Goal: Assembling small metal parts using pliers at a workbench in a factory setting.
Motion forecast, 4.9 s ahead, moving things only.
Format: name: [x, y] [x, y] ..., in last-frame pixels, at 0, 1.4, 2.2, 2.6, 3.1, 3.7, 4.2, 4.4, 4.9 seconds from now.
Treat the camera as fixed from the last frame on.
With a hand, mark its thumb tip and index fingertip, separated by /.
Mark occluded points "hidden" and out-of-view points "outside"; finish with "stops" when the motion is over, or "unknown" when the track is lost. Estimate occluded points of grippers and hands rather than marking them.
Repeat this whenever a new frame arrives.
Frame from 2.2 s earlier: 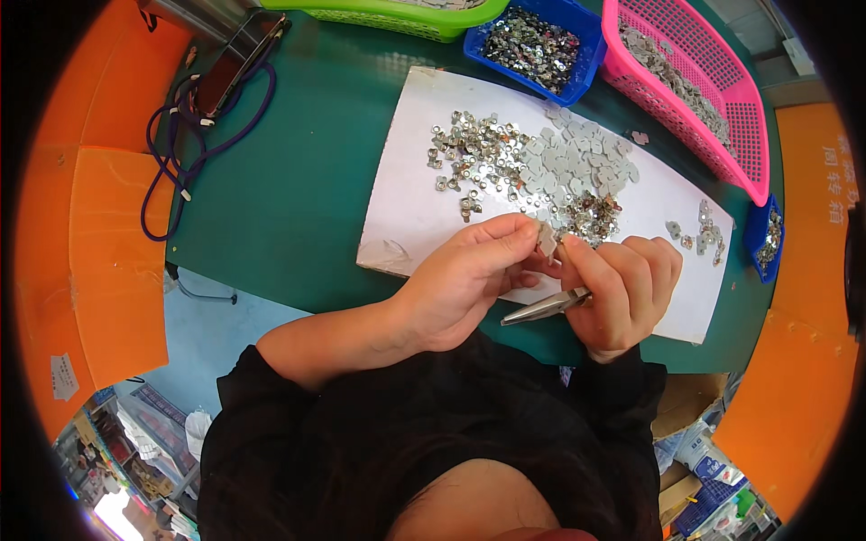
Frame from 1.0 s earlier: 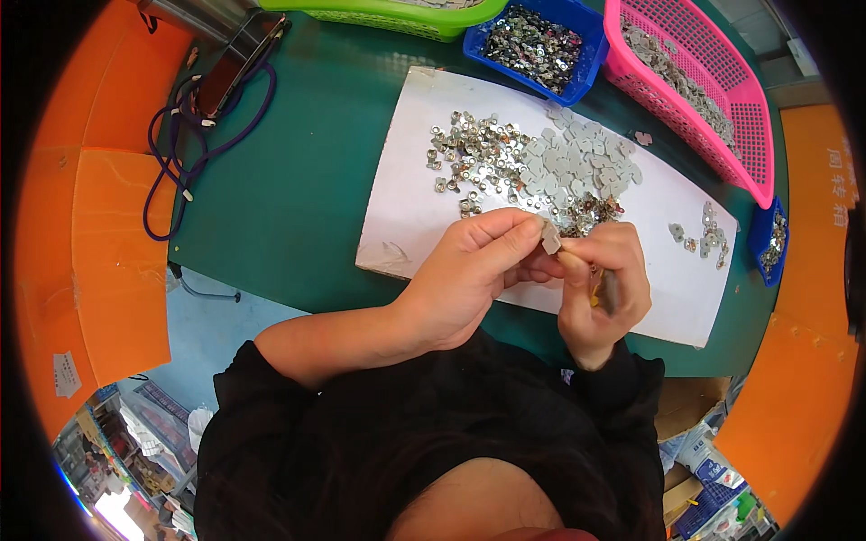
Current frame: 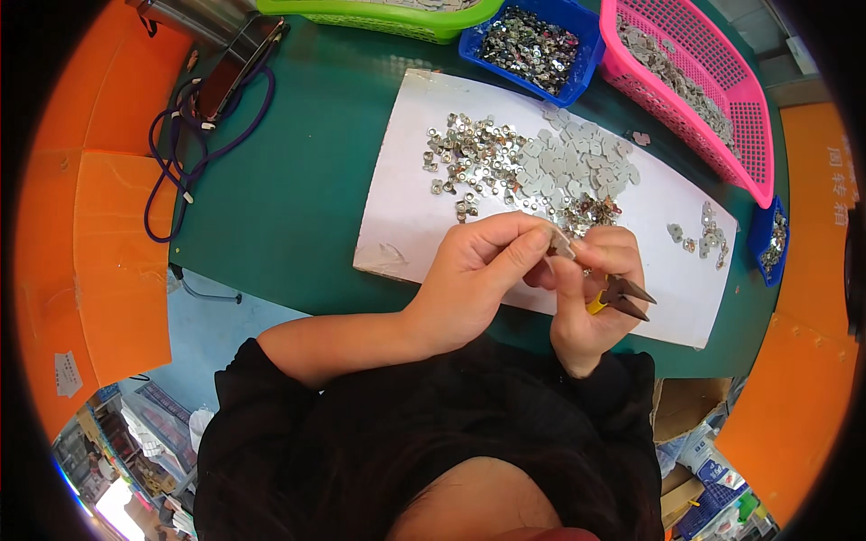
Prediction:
yellow-handled needle-nose pliers: [614, 293] [592, 276] [595, 264] [585, 264] [590, 275] [585, 286] [578, 291] [575, 289] [571, 294]
small gray plate with metal clip: [560, 243] [529, 267] [525, 231] [523, 238] [541, 249] [537, 249] [533, 257] [530, 253] [527, 253]
left hand: [538, 239]/[561, 247] [519, 262]/[529, 245] [514, 240]/[523, 234] [518, 233]/[530, 249] [531, 247]/[534, 251] [527, 251]/[531, 252] [524, 254]/[524, 261] stops
right hand: [547, 253]/[572, 247] [622, 271]/[604, 223] [598, 273]/[601, 241] [610, 268]/[610, 233] [571, 288]/[591, 280] [567, 302]/[584, 298] [563, 310]/[579, 298] [556, 310]/[578, 305] [558, 307]/[573, 301]

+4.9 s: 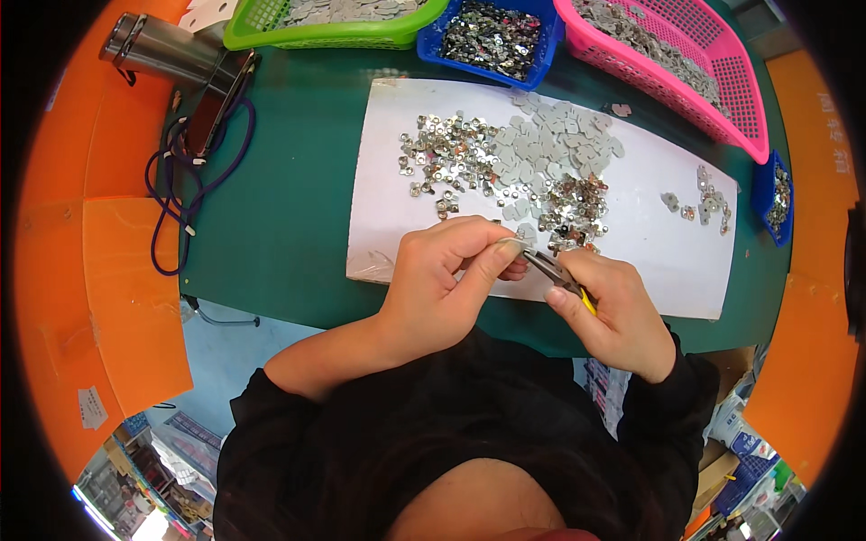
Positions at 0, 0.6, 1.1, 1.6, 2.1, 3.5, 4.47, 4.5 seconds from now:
yellow-handled needle-nose pliers: [566, 280] [631, 238] [710, 227] [686, 202] [625, 247] [620, 230] [586, 286] [586, 286]
small gray plate with metal clip: [516, 243] [591, 190] [655, 193] [654, 194] [574, 229] [563, 215] [555, 227] [555, 227]
left hand: [510, 249]/[517, 252] [500, 244]/[513, 233] [458, 205]/[467, 193] [500, 233]/[514, 205] [560, 234]/[570, 206] [543, 219]/[546, 190] [545, 230]/[549, 196] [546, 230]/[549, 196]
right hand: [553, 295]/[569, 287] [625, 249]/[637, 260] [686, 224]/[697, 227] [660, 200]/[666, 201] [583, 240]/[604, 232] [569, 230]/[591, 210] [562, 250]/[574, 230] [563, 249]/[575, 230]

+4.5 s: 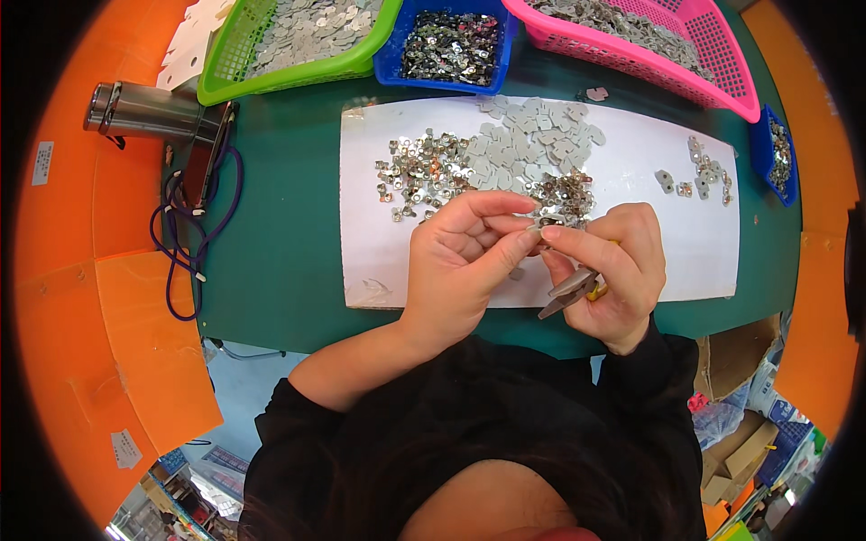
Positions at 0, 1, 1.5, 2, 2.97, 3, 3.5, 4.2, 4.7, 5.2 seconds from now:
yellow-handled needle-nose pliers: [576, 287] [612, 241] [608, 239] [585, 315] [570, 267] [568, 263] [559, 260] [553, 256] [554, 258] [628, 240]
small gray plate with metal clip: [537, 231] [554, 225] [555, 226] [557, 264] [515, 226] [515, 226] [514, 227] [514, 227] [516, 234] [545, 228]
left hand: [526, 237]/[525, 201] [531, 242]/[526, 206] [532, 244]/[530, 208] [526, 251]/[546, 238] [512, 239]/[515, 192] [512, 238]/[513, 192] [506, 236]/[508, 198] [505, 239]/[505, 207] [509, 239]/[515, 216] [503, 209]/[526, 209]
right hand: [550, 251]/[553, 232] [557, 239]/[584, 213] [563, 237]/[581, 211] [565, 267]/[579, 260] [565, 285]/[575, 282] [563, 284]/[573, 282] [555, 273]/[564, 277] [557, 271]/[557, 280] [561, 273]/[569, 293] [572, 250]/[580, 227]

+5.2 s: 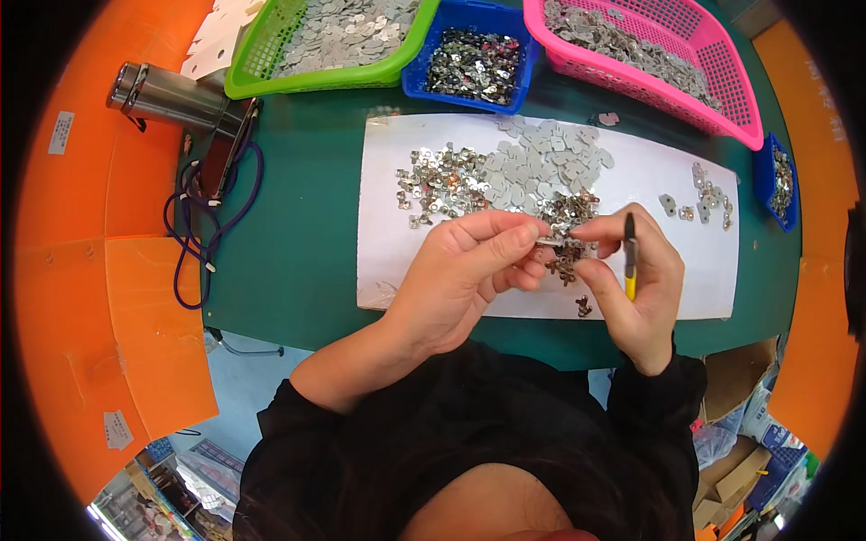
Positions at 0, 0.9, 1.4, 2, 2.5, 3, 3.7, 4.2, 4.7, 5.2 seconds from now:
yellow-handled needle-nose pliers: [631, 257] [609, 239] [635, 240] [676, 208] [563, 211] [624, 203] [579, 226] [561, 194] [565, 208] [571, 234]
small gray plate with metal clip: [555, 242] [560, 246] [579, 247] [626, 223] [656, 206] stops
small flat gray plate: hidden hidden hidden hidden hidden hidden [482, 183] [514, 220] [516, 223] [516, 241]
small shiny metal clip: hidden hidden hidden hidden hidden hidden hidden hidden [528, 213] [524, 233]
left hand: [517, 222]/[537, 224] [538, 252]/[547, 244] [553, 270]/[563, 243] [481, 184]/[479, 163] [503, 128]/[490, 116] [502, 201]/[502, 183] [473, 187]/[486, 161] [504, 229]/[513, 189] [508, 231]/[517, 198] [504, 239]/[514, 222]
right hand: [578, 264]/[587, 243] [571, 249]/[574, 249] [602, 246]/[605, 241] [653, 212]/[656, 201] [570, 226]/[574, 203] [595, 207]/[603, 196] [564, 234]/[572, 214] [541, 205]/[553, 204] [541, 219]/[553, 218] [533, 252]/[544, 227]

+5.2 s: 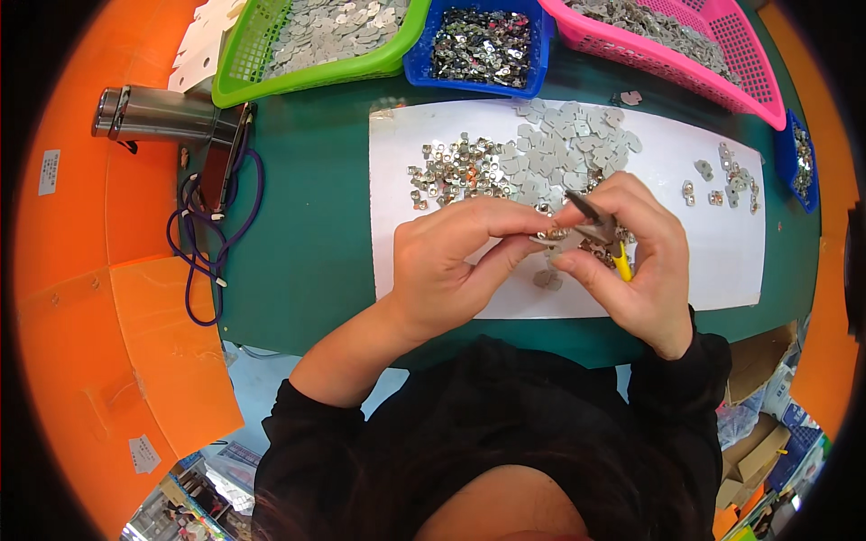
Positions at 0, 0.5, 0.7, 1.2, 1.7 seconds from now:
yellow-handled needle-nose pliers: [605, 231] [614, 240] [622, 260] [632, 256] [600, 250]
left hand: [532, 239]/[544, 222] [530, 245]/[545, 230] [532, 245]/[548, 227] [523, 249]/[534, 231] [525, 252]/[540, 239]
right hand: [564, 252]/[576, 224] [554, 260]/[570, 236] [558, 258]/[571, 235] [598, 257]/[613, 224] [588, 257]/[607, 207]

